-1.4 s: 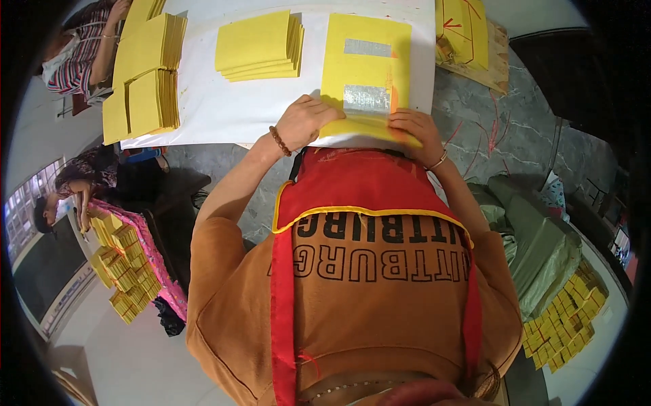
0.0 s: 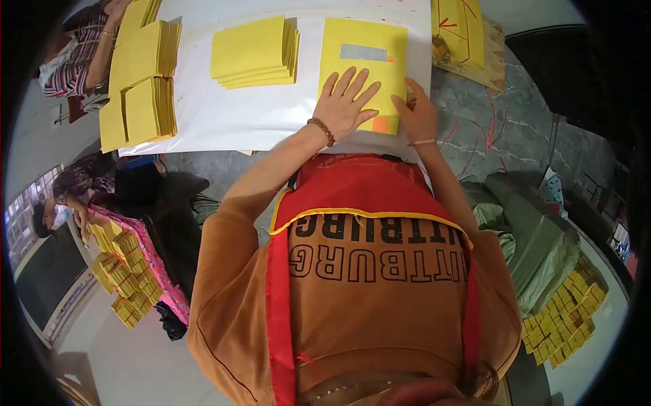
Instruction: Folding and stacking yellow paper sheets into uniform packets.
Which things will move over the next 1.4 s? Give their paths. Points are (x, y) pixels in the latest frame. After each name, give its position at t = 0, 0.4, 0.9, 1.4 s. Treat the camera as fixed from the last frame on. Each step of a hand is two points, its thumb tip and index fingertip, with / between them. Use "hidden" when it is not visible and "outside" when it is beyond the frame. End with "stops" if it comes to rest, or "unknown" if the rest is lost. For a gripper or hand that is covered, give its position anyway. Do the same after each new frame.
yellow paper sheet with silver foil patch: (363, 69) (364, 64) (313, 33) (261, 51)
left hand: (374, 113)/(378, 85) (371, 116)/(377, 88) (289, 53)/(310, 29) (258, 77)/(267, 50)
right hand: (394, 102)/(405, 83) (383, 130)/(389, 103) (434, 99)/(421, 88) (414, 102)/(412, 93)

